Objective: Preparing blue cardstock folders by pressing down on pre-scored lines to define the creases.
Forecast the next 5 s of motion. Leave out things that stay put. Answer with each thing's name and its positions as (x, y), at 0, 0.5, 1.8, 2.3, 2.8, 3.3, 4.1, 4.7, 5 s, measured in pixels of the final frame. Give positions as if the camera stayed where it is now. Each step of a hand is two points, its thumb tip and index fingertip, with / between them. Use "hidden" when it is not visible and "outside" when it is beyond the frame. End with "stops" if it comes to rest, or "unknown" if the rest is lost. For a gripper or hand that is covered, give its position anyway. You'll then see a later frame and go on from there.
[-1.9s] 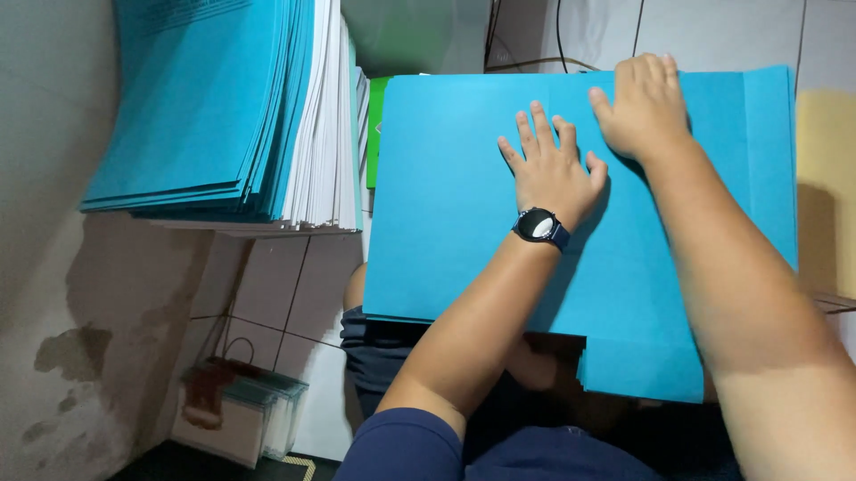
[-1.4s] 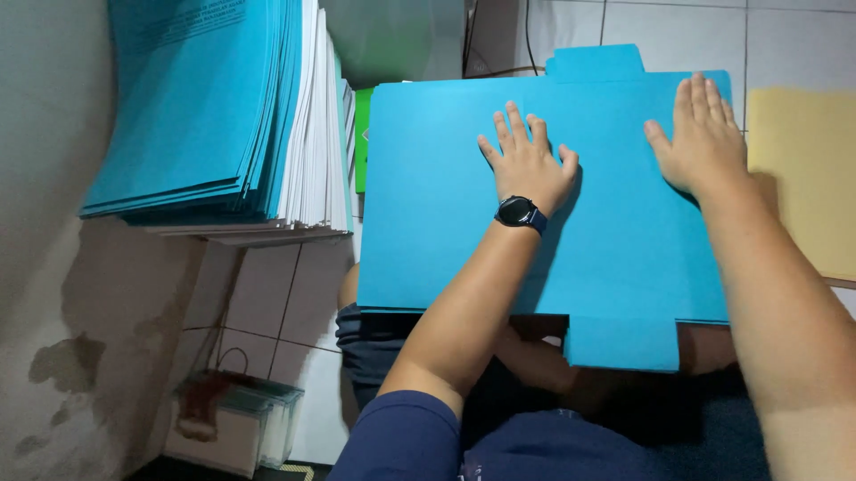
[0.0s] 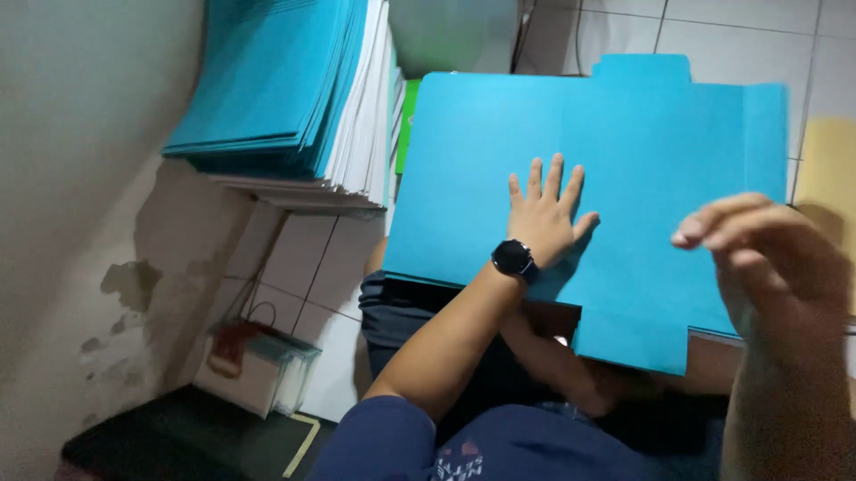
blue cardstock folder: (588, 187) (548, 193) (548, 193) (548, 193) (548, 193) hidden hidden hidden hidden
blue cardstock folder: (261, 64) (261, 64) (259, 97) (273, 121) (478, 148) (587, 160) (594, 182) stops
left hand: (595, 213)/(574, 166) (488, 201)/(496, 179) (289, 141)/(280, 127) (303, 173)/(301, 174) (496, 272)/(495, 274) (394, 248)/(374, 236) (567, 195)/(575, 167) stops

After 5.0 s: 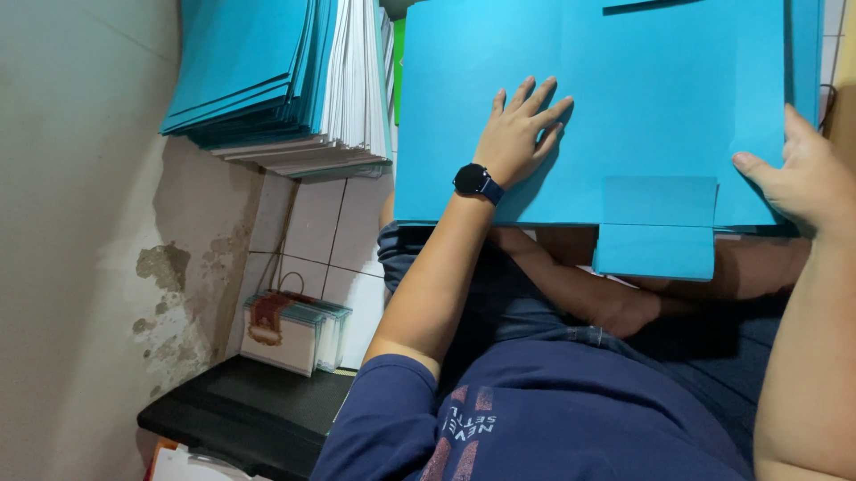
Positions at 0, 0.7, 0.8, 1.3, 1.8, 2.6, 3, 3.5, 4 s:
blue cardstock folder: (588, 107) (585, 103) (586, 105) (584, 103) (582, 102) (574, 108) stops
left hand: (560, 127)/(570, 99) (566, 134)/(570, 98) (566, 134)/(570, 98) (564, 133)/(568, 96) (562, 135)/(566, 98) (558, 137)/(562, 101) (556, 138)/(560, 103) (557, 142)/(560, 106) (568, 110)/(557, 104)
right hand: (746, 161)/(759, 104) (741, 164)/(761, 106) (742, 163)/(759, 106) (741, 160)/(758, 100) (727, 162)/(778, 102) (719, 157)/(785, 107) (716, 155)/(788, 107) (803, 159)/(832, 99) (721, 167)/(756, 114)

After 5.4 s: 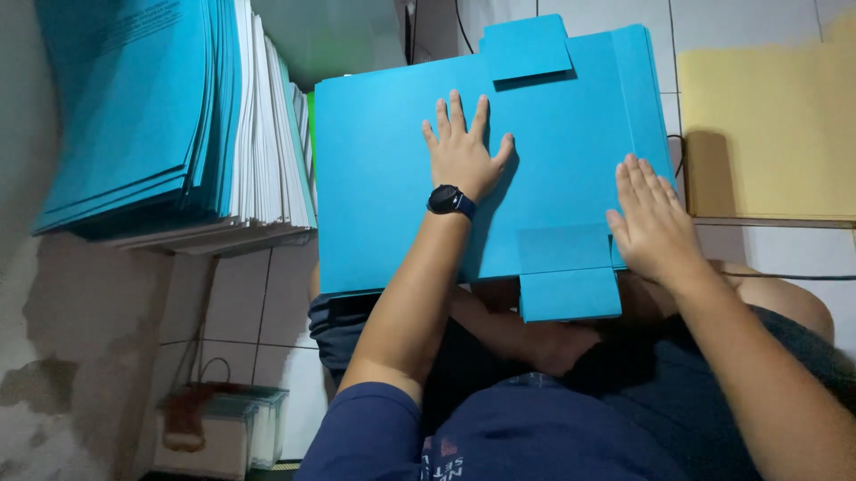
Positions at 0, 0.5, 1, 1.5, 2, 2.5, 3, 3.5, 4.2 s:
blue cardstock folder: (488, 167) (492, 174) (491, 170) (490, 169) (490, 171) (496, 174) (506, 175) (501, 180) (499, 170)
left hand: (508, 136)/(481, 95) (507, 145)/(484, 102) (506, 141)/(481, 100) (507, 139)/(482, 98) (505, 142)/(478, 100) (488, 141)/(469, 106) (495, 139)/(465, 101) (494, 135)/(462, 102) (491, 133)/(458, 100)
right hand: (611, 211)/(626, 162) (594, 106)/(601, 69) (565, 157)/(577, 96) (545, 300)/(539, 216) (499, 256)/(501, 207) (500, 103)/(503, 62) (478, 67)/(497, 58) (570, 109)/(612, 69) (513, 255)/(552, 207)

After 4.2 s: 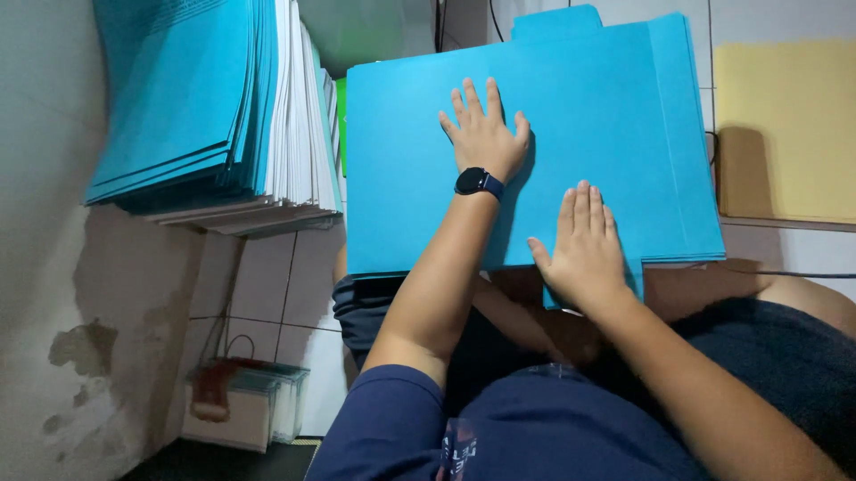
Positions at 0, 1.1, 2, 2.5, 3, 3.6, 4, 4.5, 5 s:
blue cardstock folder: (524, 154) (520, 158) (519, 159) (517, 160) (461, 174) stops
blue cardstock folder: (177, 80) (177, 80) (177, 80) (177, 80) (177, 80) (172, 120) (156, 118) (247, 138) (578, 133)
left hand: (518, 115)/(487, 81) (513, 121)/(483, 87) (515, 93)/(484, 57) (518, 196)/(502, 155) (271, 215)/(265, 204) (225, 161)/(190, 118) (194, 148)/(188, 142) (346, 210)/(339, 202) (496, 203)/(492, 199)
right hand: (535, 238)/(577, 191) (590, 81)/(623, 45) (605, 173)/(647, 130) (605, 176)/(650, 133) (399, 215)/(396, 169) (290, 210)/(220, 164) (292, 216)/(226, 166) (380, 143)/(343, 137) (675, 198)/(694, 142)

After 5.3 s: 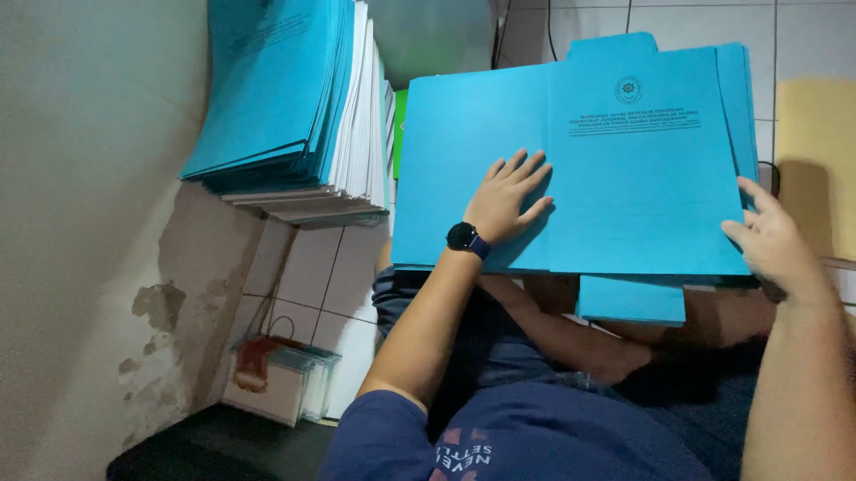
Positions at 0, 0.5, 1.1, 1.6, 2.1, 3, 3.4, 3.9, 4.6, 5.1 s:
blue cardstock folder: (568, 167) (565, 166) (565, 163) (562, 166) (565, 161) (548, 167) (559, 169) (558, 176) (548, 175) (558, 179)
left hand: (550, 200)/(548, 163) (559, 210)/(551, 159) (558, 209)/(549, 160) (557, 211)/(547, 160) (537, 193)/(548, 161) (364, 164)/(369, 106) (561, 128)/(562, 100) (561, 133)/(556, 101) (561, 139)/(553, 105) (569, 143)/(555, 105)
right hand: (728, 230)/(740, 182) (723, 222)/(735, 189) (713, 222)/(742, 198) (727, 215)/(736, 186) (765, 173)/(754, 167) (551, 239)/(542, 196) (551, 236)/(548, 199) (619, 196)/(659, 159) (708, 233)/(707, 182) (691, 219)/(714, 178)

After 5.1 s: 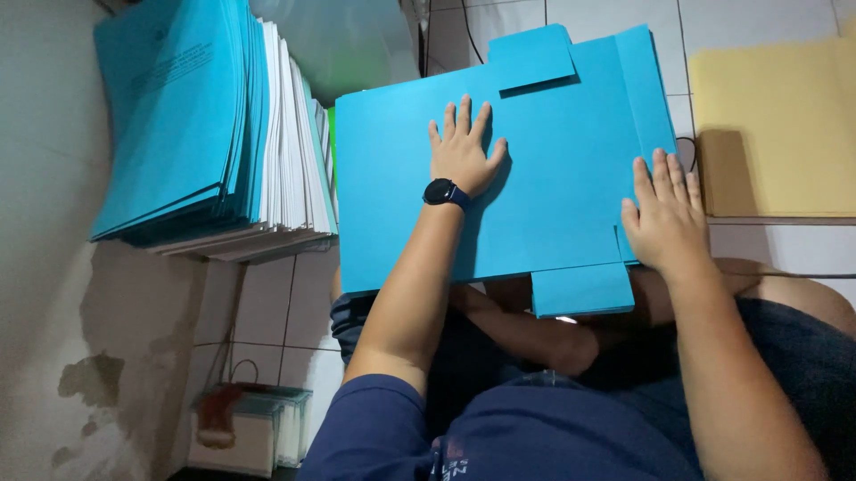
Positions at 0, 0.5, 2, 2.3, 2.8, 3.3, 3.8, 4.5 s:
right hand: (628, 202)/(645, 158) (627, 164)/(638, 117) (611, 177)/(625, 131) (591, 88)/(603, 49) (575, 129)/(593, 81) (576, 287)/(577, 190) (531, 281)/(520, 225) (541, 168)/(551, 122)

